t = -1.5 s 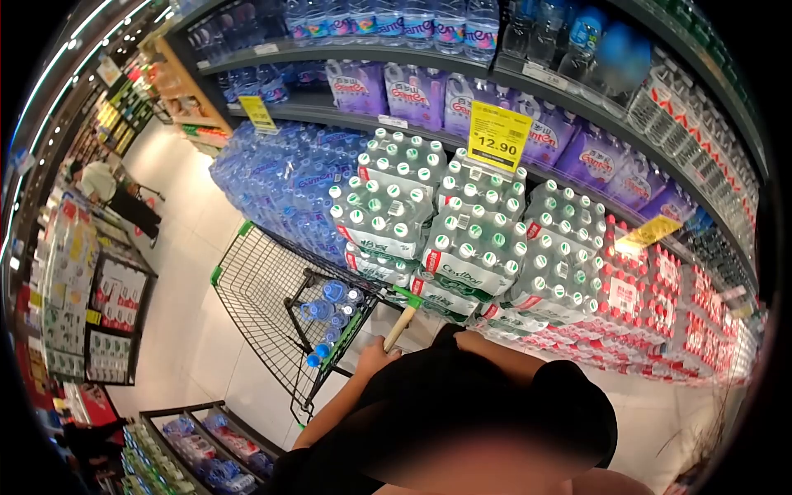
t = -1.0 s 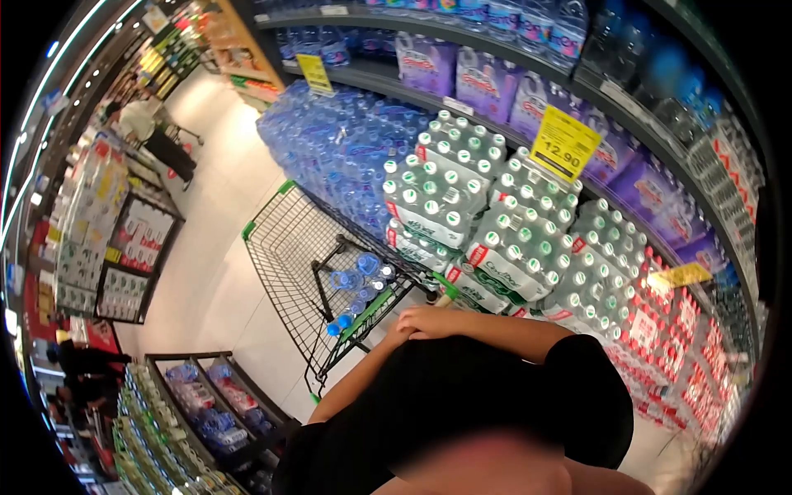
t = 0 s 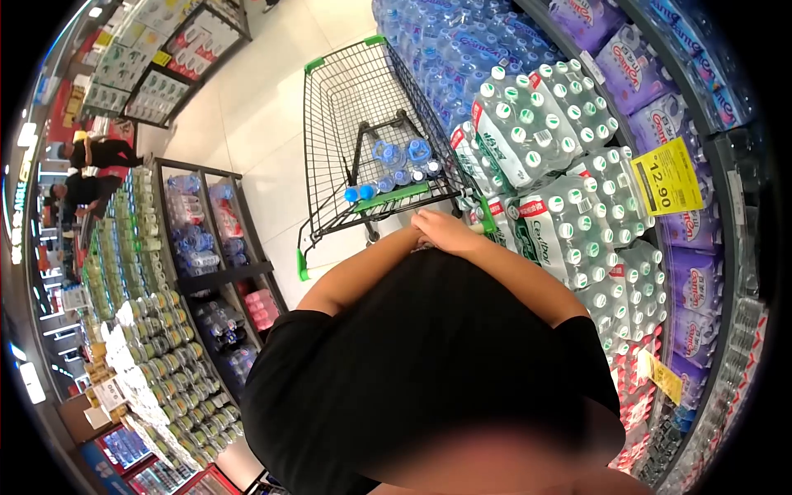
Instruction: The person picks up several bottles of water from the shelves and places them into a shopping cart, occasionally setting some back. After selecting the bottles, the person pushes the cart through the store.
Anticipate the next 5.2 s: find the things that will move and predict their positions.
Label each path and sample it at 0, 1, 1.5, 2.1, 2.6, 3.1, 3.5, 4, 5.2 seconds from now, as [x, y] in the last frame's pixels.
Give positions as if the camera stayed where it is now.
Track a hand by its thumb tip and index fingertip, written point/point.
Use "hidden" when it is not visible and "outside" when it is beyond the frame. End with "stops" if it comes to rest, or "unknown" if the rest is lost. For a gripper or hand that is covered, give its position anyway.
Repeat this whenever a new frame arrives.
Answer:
wire shopping cart with green trim: [371, 142] [375, 145] [375, 143] [364, 152] [363, 147] [369, 155] [372, 166] [385, 204] [417, 268]
left hand: [453, 219]/[450, 222] [451, 217]/[448, 221] [455, 220]/[452, 223] [447, 237]/[440, 239] [429, 248]/[412, 251] [423, 254]/[401, 256] [425, 271]/[401, 270] [442, 319]/[423, 318] [483, 388]/[479, 379]
right hand: [421, 239]/[420, 229] [423, 239]/[413, 228] [418, 239]/[410, 231] [475, 259]/[472, 253] [481, 279]/[482, 280] [475, 275]/[485, 277] [500, 324]/[511, 317] [503, 360]/[501, 357] unknown

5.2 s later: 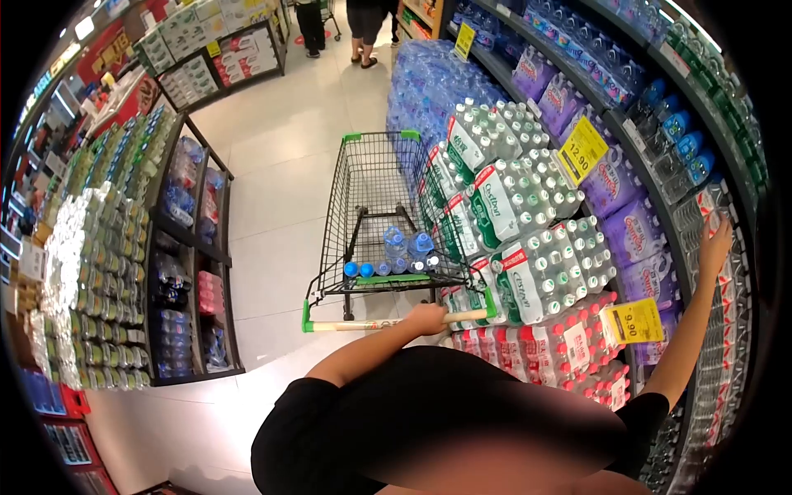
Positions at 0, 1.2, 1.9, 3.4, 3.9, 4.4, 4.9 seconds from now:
wire shopping cart with green trim: [386, 229] [386, 229] [397, 235] [397, 235] [397, 235] [414, 231] [405, 239]
clear water bottle with white cap and red label: [712, 210] [698, 208] [598, 263] [385, 267] [384, 271] stops
left hand: [444, 326]/[439, 319] [449, 330]/[438, 321] [508, 312]/[496, 287] [387, 265]/[391, 251] [394, 260]/[388, 254] [427, 292]/[413, 301] [415, 301]/[403, 297]
right hand: [711, 221]/[721, 211] [700, 181]/[709, 175] [622, 254]/[621, 229] [480, 327]/[480, 321] [492, 318]/[494, 312] [577, 315]/[583, 310] [723, 219]/[734, 212]

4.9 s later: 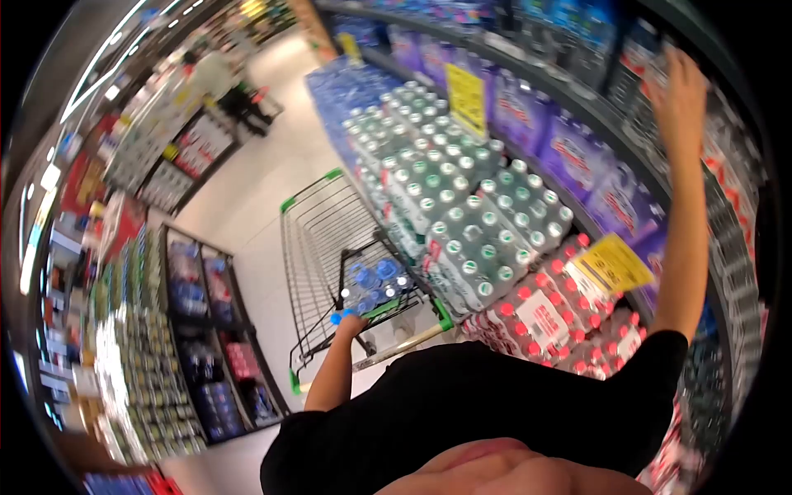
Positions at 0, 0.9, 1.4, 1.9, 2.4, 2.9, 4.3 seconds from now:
wire shopping cart with green trim: [349, 266] [336, 290] [337, 283] stops
clear water bottle with white cap and red label: [656, 93] [620, 61] [580, 150] [308, 392] [310, 390] [378, 372] [336, 305]
left hand: [367, 320]/[359, 320] [352, 339]/[352, 343] [333, 350]/[314, 331] [310, 408]/[287, 377] [299, 425]/[281, 381] [373, 402]/[364, 364] [339, 298]/[330, 291]
right hand: [658, 71]/[669, 47] [618, 48]/[626, 41] [599, 129]/[631, 102] [265, 413]/[265, 395] [335, 405]/[346, 358] [405, 365]/[400, 339] [420, 388]/[422, 376]

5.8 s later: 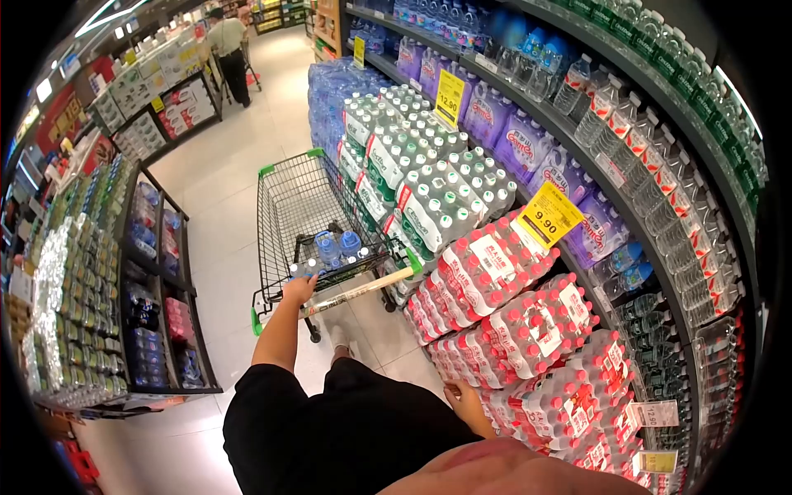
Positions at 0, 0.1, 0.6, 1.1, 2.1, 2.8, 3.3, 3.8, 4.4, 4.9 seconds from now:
wire shopping cart with green trim: [316, 233] [316, 235] [308, 233] [301, 224] [294, 218] [294, 215] [295, 214] [298, 215] [311, 216] [324, 215]
left hand: [316, 277]/[309, 282] [317, 279]/[310, 283] [319, 291]/[315, 289] [318, 293]/[315, 290] stops
right hand: [446, 390]/[448, 383] [448, 394]/[450, 388] [416, 358]/[418, 351] [378, 304]/[379, 291] [355, 304]/[363, 288] [354, 303]/[363, 289] [353, 302]/[362, 289] [354, 303]/[363, 289] [395, 272]/[400, 260] [438, 257]/[443, 248]

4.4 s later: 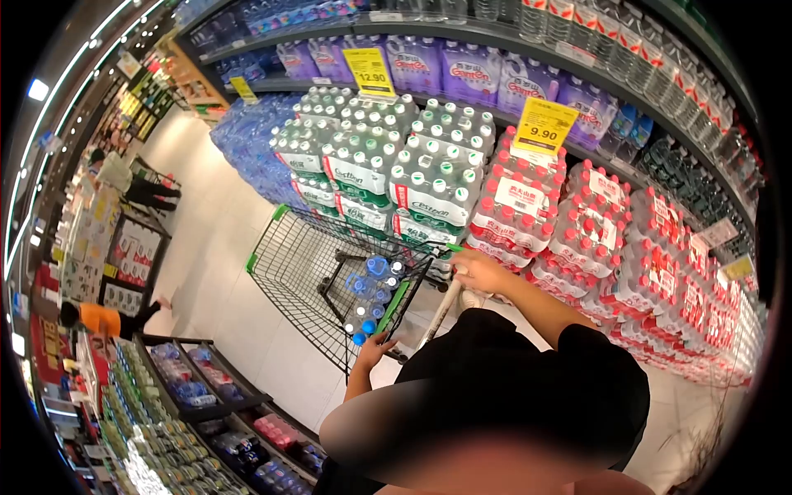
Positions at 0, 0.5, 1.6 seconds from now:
wire shopping cart with green trim: [337, 282] [350, 273] [340, 289]
left hand: [395, 341]/[387, 334] [394, 342]/[385, 338] [439, 349]/[420, 346]
right hand: [457, 278]/[453, 264] [488, 238]/[485, 226] [466, 290]/[457, 287]

